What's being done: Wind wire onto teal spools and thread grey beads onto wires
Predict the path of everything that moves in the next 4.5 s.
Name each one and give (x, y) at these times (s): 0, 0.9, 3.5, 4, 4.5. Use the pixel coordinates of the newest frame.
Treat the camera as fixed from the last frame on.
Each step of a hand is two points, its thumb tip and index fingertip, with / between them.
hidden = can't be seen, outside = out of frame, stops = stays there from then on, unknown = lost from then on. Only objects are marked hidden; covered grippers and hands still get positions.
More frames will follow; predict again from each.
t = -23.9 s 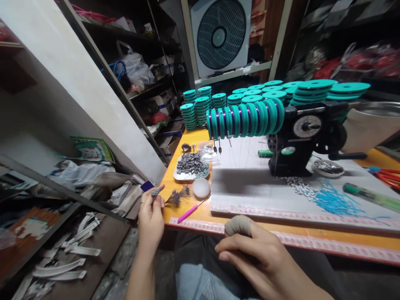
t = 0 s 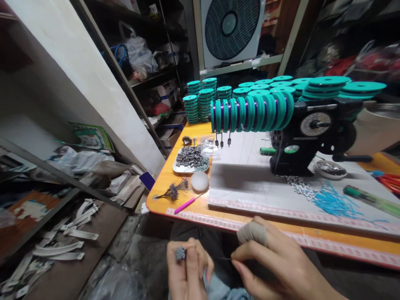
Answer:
thin wire with small grey sleeve: (224, 259) (224, 242) hidden (236, 138) (236, 138)
right hand: (245, 251)/(238, 266) (233, 237)/(228, 243) (219, 189)/(202, 182) (208, 248)/(203, 264) (214, 249)/(211, 266)

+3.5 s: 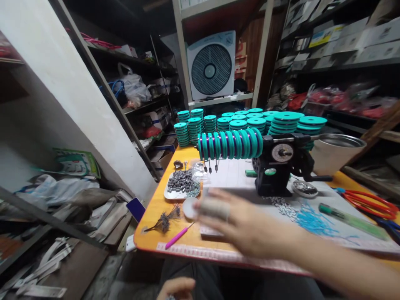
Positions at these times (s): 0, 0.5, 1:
right hand: (212, 219)/(196, 213) (205, 289)/outside (212, 290)/outside

